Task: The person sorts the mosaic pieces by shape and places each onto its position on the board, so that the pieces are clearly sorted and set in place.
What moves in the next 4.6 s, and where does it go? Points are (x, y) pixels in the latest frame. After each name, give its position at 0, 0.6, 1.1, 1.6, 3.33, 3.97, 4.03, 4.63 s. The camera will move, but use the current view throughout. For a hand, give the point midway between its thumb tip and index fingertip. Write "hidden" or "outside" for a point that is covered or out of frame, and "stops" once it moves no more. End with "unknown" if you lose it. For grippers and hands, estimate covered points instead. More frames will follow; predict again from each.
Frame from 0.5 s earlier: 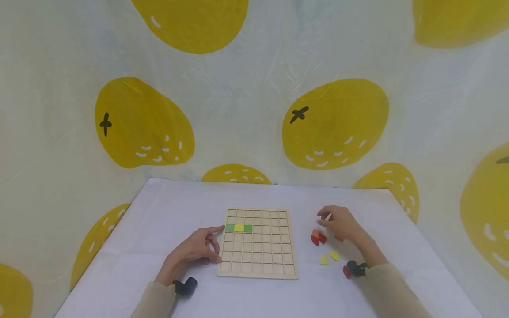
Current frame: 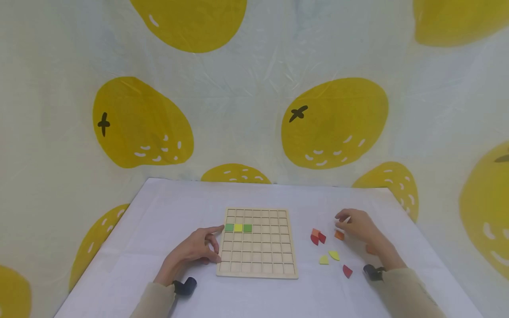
green square tile: hidden hidden (357, 229) (356, 228) (321, 223) (308, 222) (306, 222) (293, 222)
right hand: (341, 225) (358, 229) (365, 231) (364, 231) (327, 227) (314, 226) (313, 225) (299, 224)

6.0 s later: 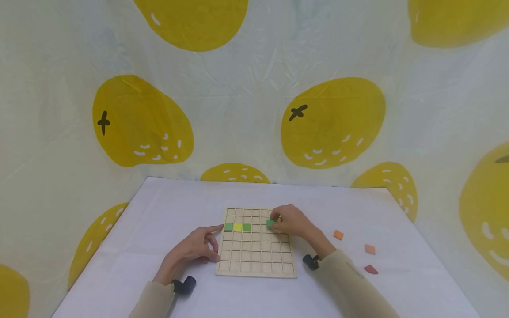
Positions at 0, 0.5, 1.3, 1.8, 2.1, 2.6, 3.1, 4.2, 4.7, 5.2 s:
green square tile: (270, 223) (266, 224) (261, 227) (259, 228) stops
right hand: (276, 225) (270, 226) (265, 228) (264, 229) (262, 230) (261, 229) (260, 229) (271, 226) (300, 224) (322, 230)

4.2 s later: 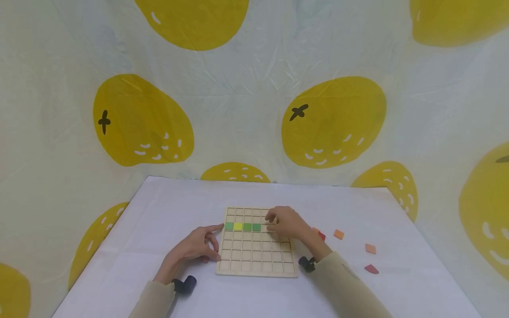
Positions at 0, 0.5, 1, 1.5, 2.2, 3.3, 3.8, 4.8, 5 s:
orange square tile: (338, 234) hidden hidden hidden (339, 234) (339, 232) (332, 229) (314, 225) (310, 224)
right hand: (272, 226) (301, 224) (323, 229) (338, 233) (344, 237) (345, 236) (336, 232) (319, 228) (316, 228)

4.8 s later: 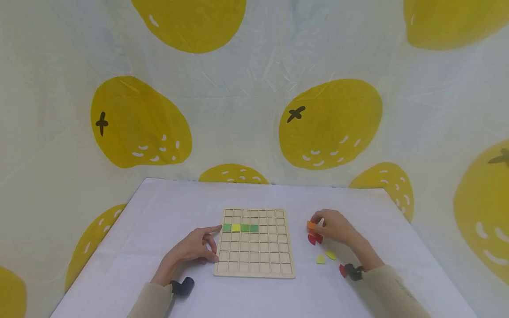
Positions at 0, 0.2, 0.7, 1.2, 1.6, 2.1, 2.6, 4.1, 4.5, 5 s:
orange square tile: (312, 225) (308, 224) (299, 226) (290, 227) (283, 227) (276, 228) (271, 228) (264, 229) stops
right hand: (317, 229) (314, 228) (305, 228) (295, 228) (288, 230) (282, 230) (277, 230) (270, 230) stops

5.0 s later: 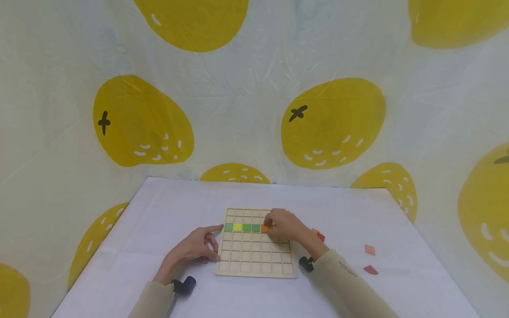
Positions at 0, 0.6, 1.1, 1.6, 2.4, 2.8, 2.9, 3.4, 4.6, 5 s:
right hand: (271, 230) (274, 229) (287, 227) (276, 229) (278, 228) (296, 227) (301, 226) (319, 228) (321, 235) (320, 234)

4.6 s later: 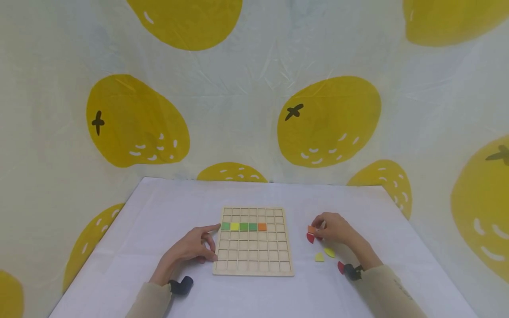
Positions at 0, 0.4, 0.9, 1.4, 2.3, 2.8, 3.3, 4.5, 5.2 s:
salmon-orange square tile: (312, 230) (312, 229) (310, 224) (304, 222) (288, 223) (281, 224) (278, 227) (272, 227) (272, 227)
right hand: (318, 233) (317, 232) (315, 227) (309, 225) (292, 225) (285, 226) (282, 229) (277, 228) (276, 228)

